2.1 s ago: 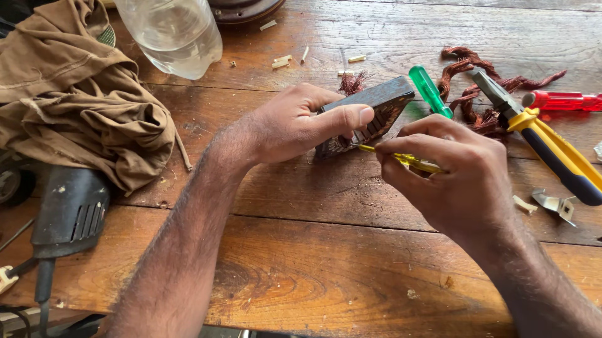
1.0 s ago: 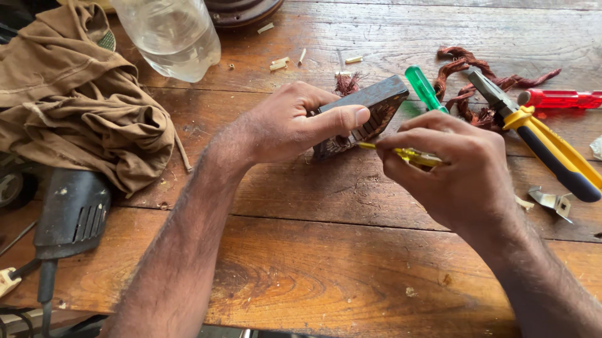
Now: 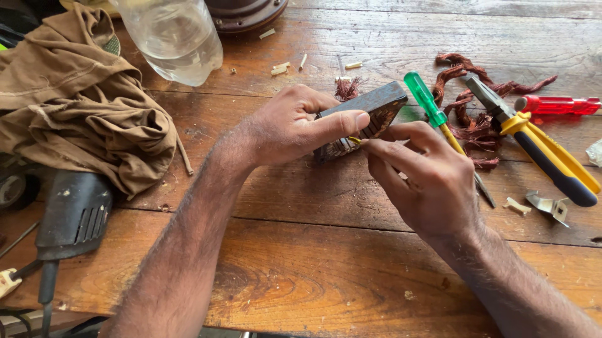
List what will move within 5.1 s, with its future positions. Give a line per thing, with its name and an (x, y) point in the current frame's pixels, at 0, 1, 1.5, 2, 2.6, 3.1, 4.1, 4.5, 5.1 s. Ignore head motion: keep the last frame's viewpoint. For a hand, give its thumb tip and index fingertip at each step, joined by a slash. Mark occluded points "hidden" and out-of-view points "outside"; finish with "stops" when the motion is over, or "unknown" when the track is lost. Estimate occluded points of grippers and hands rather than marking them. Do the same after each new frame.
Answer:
dark metal motor stator with copper windings: (361, 121) (360, 94) (371, 99) (375, 99) (366, 98) (364, 99) (359, 96) stops
small yellow screwdriver: (386, 153) (406, 128) (410, 124) (407, 131) (397, 128) (392, 130) stops
left hand: (362, 121)/(330, 144) (367, 99)/(354, 109) (344, 85)/(349, 83) (344, 119)/(367, 102) (337, 110)/(356, 96) (336, 111)/(353, 101) (325, 42)/(346, 100) (343, 67)/(358, 83) (360, 80)/(354, 90)
right hand: (373, 157)/(369, 141) (393, 130)/(396, 119) (393, 126)/(398, 107) (389, 130)/(389, 114) (378, 125)/(374, 127) stops

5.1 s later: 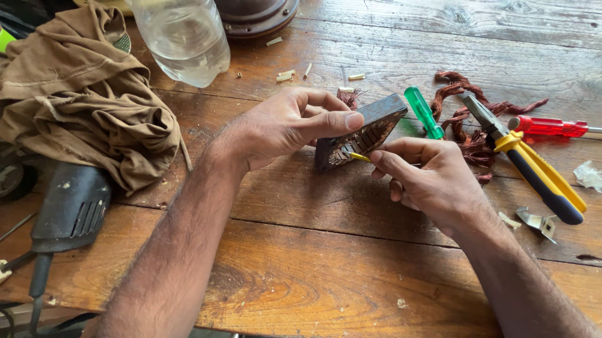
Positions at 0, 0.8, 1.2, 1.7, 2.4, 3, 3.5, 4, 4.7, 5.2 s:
dark metal motor stator with copper windings: (360, 132) (352, 129) (353, 131) (355, 129) (352, 133) (348, 132) (353, 135) (359, 135) stops
small yellow screwdriver: (387, 166) (375, 165) (381, 163) (382, 158) (383, 164) (369, 179) (405, 154) (383, 166) (387, 170) (389, 171)
left hand: (358, 125)/(351, 126) (351, 123)/(345, 117) (346, 126)/(342, 113) (352, 125)/(344, 118) (347, 127)/(351, 116) (341, 123)/(356, 105) (351, 123)/(322, 159) (349, 121)/(313, 161) (340, 142)/(340, 128) (340, 144)/(349, 132)
right hand: (376, 157)/(371, 161) (375, 151)/(367, 157) (382, 148)/(374, 156) (379, 150)/(371, 150) (371, 166)/(366, 160) (361, 183)/(355, 179) (392, 150)/(396, 139) (373, 170)/(369, 152) (375, 174)/(368, 154) (376, 175)/(371, 156)

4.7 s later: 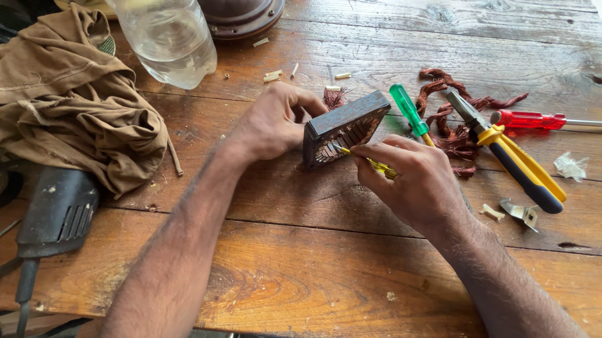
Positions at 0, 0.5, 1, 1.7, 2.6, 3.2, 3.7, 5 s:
small yellow screwdriver: (372, 162) (373, 163) (371, 162) (374, 164) (370, 161) (359, 153) (363, 154) (363, 158)
left hand: (326, 136)/(326, 123) (326, 139)/(335, 127) (328, 142)/(330, 131) (313, 135)/(330, 126) (324, 133)/(328, 124) (323, 135)/(322, 127) (315, 135)/(317, 128) (322, 135)/(330, 124)
right hand: (360, 167)/(353, 148) (361, 168)/(356, 149) (359, 168)/(354, 149) (362, 166)/(357, 149) (357, 163)/(354, 147) (347, 159)/(342, 142) (350, 158)/(347, 144) (350, 163)/(346, 147)

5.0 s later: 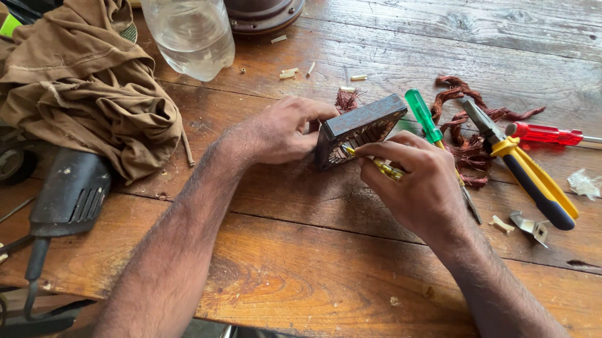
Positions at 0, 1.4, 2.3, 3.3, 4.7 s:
small yellow screwdriver: (376, 162) (367, 166) (377, 166) (377, 171) (391, 158)
left hand: (336, 137)/(344, 127) (333, 130)/(352, 119) (337, 118)/(342, 125) (343, 108)/(352, 118) (334, 101)/(337, 133)
right hand: (363, 167)/(360, 150) (357, 167)/(353, 148) (362, 164)/(360, 150) (365, 174)/(367, 161) (377, 156)/(385, 142)

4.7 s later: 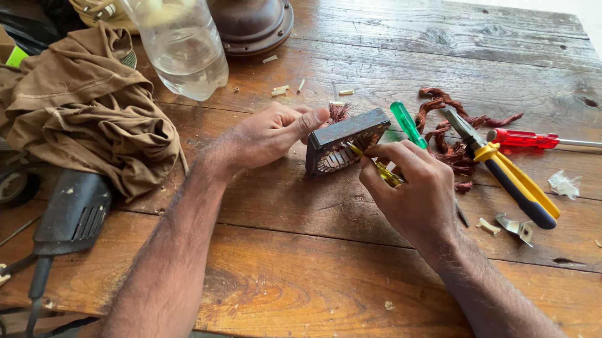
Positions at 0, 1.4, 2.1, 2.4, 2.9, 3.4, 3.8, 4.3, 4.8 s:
small yellow screwdriver: (377, 165) (372, 178) stops
left hand: (321, 115)/(326, 144) (343, 123)/(340, 144) (342, 123)/(335, 152) (343, 125)/(347, 133) (342, 127)/(338, 150) (340, 125)/(339, 149) (341, 126)/(341, 148) (341, 126)/(332, 155) (344, 131)/(333, 153)
right hand: (364, 163)/(370, 151) (360, 183)/(358, 167) stops

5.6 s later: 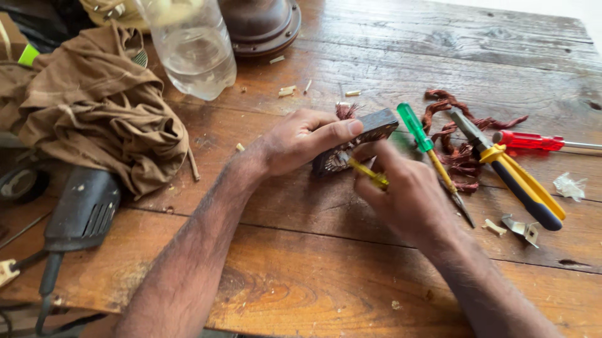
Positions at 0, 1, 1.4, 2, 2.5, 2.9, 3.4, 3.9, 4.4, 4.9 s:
small yellow screwdriver: (367, 171) (386, 167) (377, 178) (375, 179) (368, 179) (367, 179) (385, 175) (372, 179) (374, 173) (369, 172)
left hand: (353, 127)/(343, 147) (350, 127)/(335, 151) (357, 126)/(344, 151) (358, 129)/(343, 153) (356, 131)/(333, 157) (360, 132)/(345, 155) (357, 133)/(348, 156) (354, 132)/(335, 163) (358, 132)/(327, 160) (358, 129)/(332, 156)
right hand: (360, 178)/(362, 157) (368, 171)/(379, 158) (367, 182)/(364, 170) (359, 181)/(363, 174) (355, 184)/(373, 188) (356, 177)/(362, 193) (366, 175)/(371, 173) (356, 176)/(360, 181) (355, 171)/(358, 178) (351, 163)/(361, 171)

